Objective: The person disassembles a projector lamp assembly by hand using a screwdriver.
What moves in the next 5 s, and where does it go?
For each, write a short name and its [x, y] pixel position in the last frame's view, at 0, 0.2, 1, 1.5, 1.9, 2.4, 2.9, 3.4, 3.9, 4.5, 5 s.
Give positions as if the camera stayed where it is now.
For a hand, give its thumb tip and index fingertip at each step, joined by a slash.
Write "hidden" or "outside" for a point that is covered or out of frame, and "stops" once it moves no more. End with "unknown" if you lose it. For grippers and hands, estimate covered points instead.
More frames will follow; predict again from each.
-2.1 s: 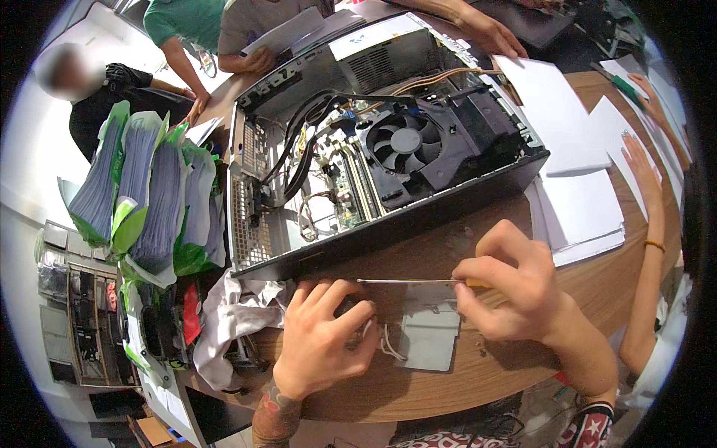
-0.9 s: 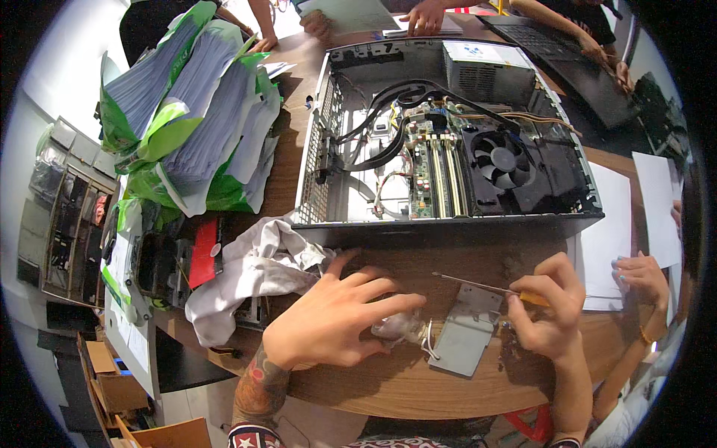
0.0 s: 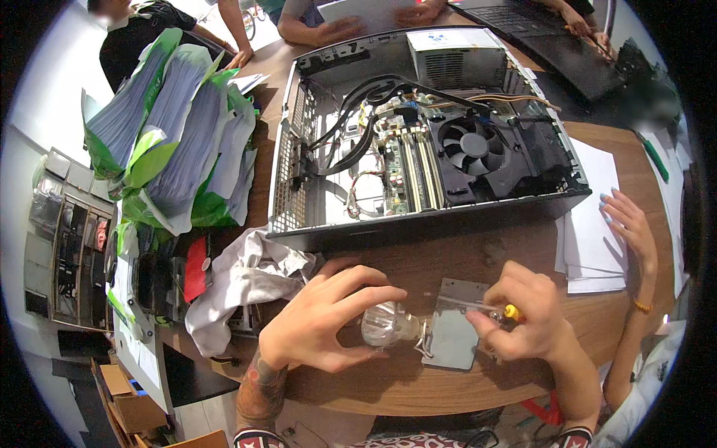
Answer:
yellow-handled screwdriver: [500, 310] [491, 316] [479, 324] [478, 310] [469, 318] [468, 335] [439, 350] [432, 355] stops
glass projector lamp bulb: [388, 325] [386, 321] [448, 319] [445, 308] [439, 312] [438, 323] [417, 338] [412, 342] [410, 337] [402, 342] [402, 342]
gray lamp housing frame: hidden hidden hidden [362, 293] [361, 300] [373, 313] [395, 345] [396, 348] [388, 343] [371, 347] [369, 349]
left hand: [368, 350]/[397, 293] [375, 348]/[395, 292] [377, 329]/[363, 290] [368, 324]/[363, 257] [382, 336]/[368, 263] [385, 351]/[383, 265] [383, 372]/[416, 319] [382, 366]/[417, 314] [378, 369]/[406, 318] [381, 376]/[396, 321] [384, 376]/[403, 322]
right hand: [475, 317]/[497, 310] [464, 326]/[479, 308] [447, 341]/[456, 304] [456, 330]/[466, 300] [444, 338]/[454, 305] [445, 346]/[448, 305] [428, 354]/[432, 310] [430, 358]/[430, 315] [429, 356]/[427, 315] [423, 361]/[422, 319] [419, 369]/[424, 316]

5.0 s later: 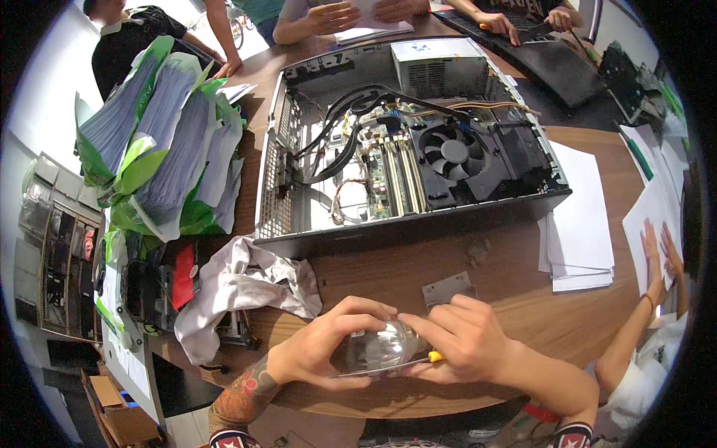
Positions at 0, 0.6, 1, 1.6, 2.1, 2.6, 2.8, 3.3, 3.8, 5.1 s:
glass projector lamp bulb: [389, 345] [389, 343] [390, 344] [397, 340] [401, 338] stops
left hand: [372, 378]/[389, 324] [367, 374]/[383, 323] [369, 375]/[383, 322] [356, 368]/[383, 337] [367, 359]/[384, 335] [363, 351]/[386, 350] [365, 351]/[382, 357] [363, 353]/[372, 349] [364, 356]/[380, 351] [373, 365]/[383, 350]

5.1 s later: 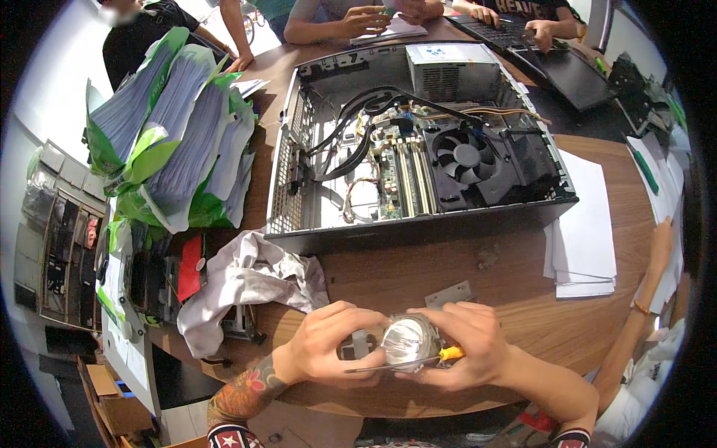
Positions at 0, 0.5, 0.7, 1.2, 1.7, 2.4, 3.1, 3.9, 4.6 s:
yellow-handled screwdriver: [432, 358] [435, 354] [436, 355] [440, 355] [441, 357] [424, 368] [424, 370] [425, 371] [422, 381]
gray lamp housing frame: [357, 346] [353, 352] [356, 350] [350, 343] [352, 338] [379, 345] [389, 347] stops
left hand: [378, 364]/[389, 349] [378, 353]/[384, 323] [380, 355]/[385, 321] [382, 353]/[379, 314] [375, 358]/[389, 330] [386, 382]/[390, 316] [381, 367]/[403, 316] [378, 365]/[409, 324] [378, 367]/[389, 325]
right hand: [406, 371]/[417, 313] [411, 368]/[422, 309] [411, 368]/[422, 308] [415, 366]/[422, 303] [417, 368]/[423, 307] [413, 369]/[417, 316] [414, 369]/[419, 314] [413, 368]/[420, 313] [436, 356]/[421, 326]

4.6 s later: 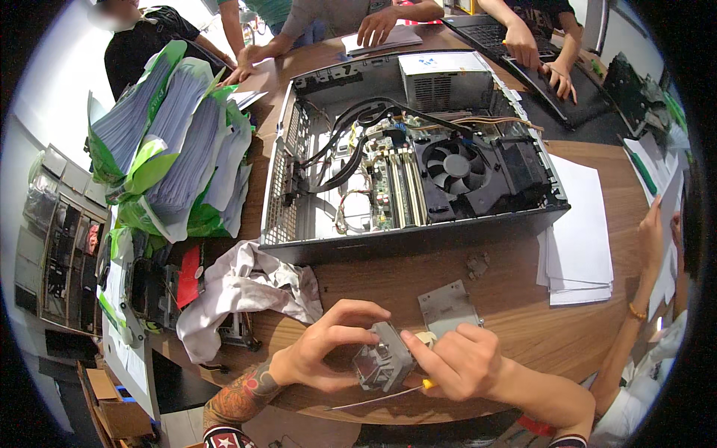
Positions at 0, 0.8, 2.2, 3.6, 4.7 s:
yellow-handled screwdriver: [412, 389] [404, 380] [450, 328] [474, 323] [451, 318]
glass projector lamp bulb: [406, 353] [400, 346] [382, 352] [349, 361] [351, 362]
gray lamp housing frame: [382, 358] [381, 340] [364, 335] [337, 337] [339, 341]
gray metal plate: [450, 315] [450, 315] [433, 358] [397, 389] [398, 385]
left hand: [371, 374]/[380, 334] [394, 373]/[384, 323] [359, 367]/[363, 314] [326, 362]/[348, 320] [327, 369]/[349, 326]
right hand: [428, 364]/[411, 335] [422, 360]/[411, 326] [443, 333]/[456, 327] [458, 341]/[472, 326] [445, 322]/[464, 317]

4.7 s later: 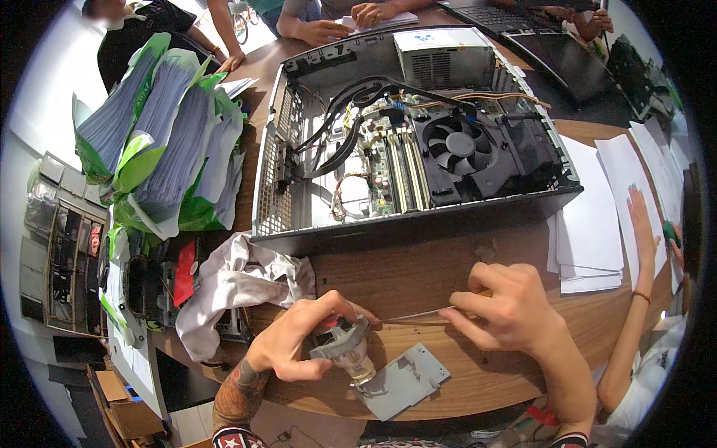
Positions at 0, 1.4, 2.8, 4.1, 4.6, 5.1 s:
left hand: [328, 367]/[350, 321] [335, 369]/[355, 322] [320, 376]/[381, 317] [315, 377]/[380, 310] [315, 377]/[382, 311] [318, 376]/[385, 313]
right hand: [451, 313]/[471, 308] [453, 313]/[477, 313] [455, 313]/[473, 312] [461, 306]/[479, 308] stops

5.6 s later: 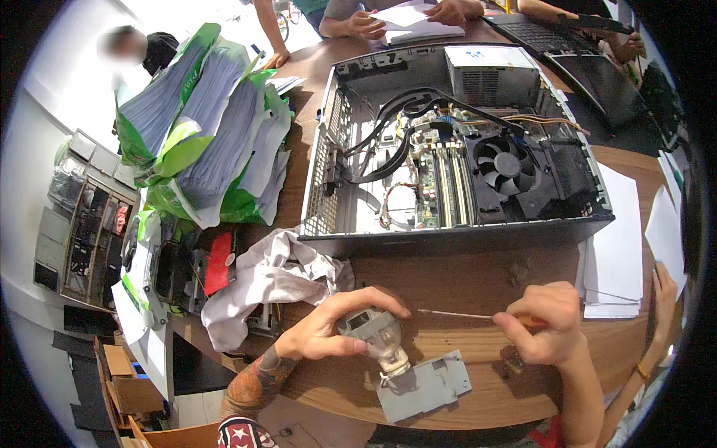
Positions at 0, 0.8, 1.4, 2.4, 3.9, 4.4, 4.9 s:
yellow-handled screwdriver: [501, 318] [485, 337] [478, 337] [474, 352] [484, 337] [484, 328] [482, 344]
glass projector lamp bulb: [387, 347] [389, 351] [392, 348] [399, 343] [407, 337] stops
gray metal plate: [425, 386] [437, 385] [437, 384] [453, 377] stops
left hand: [363, 353]/[401, 311] [359, 358]/[394, 318] [366, 357]/[396, 315] [377, 353]/[396, 307] [389, 346]/[397, 302] stops
right hand: [498, 320]/[513, 322] [478, 339]/[497, 339] [470, 343]/[488, 342] [479, 350]/[485, 341] [475, 342]/[481, 334] [482, 333]/[491, 325] [474, 347]/[489, 335]

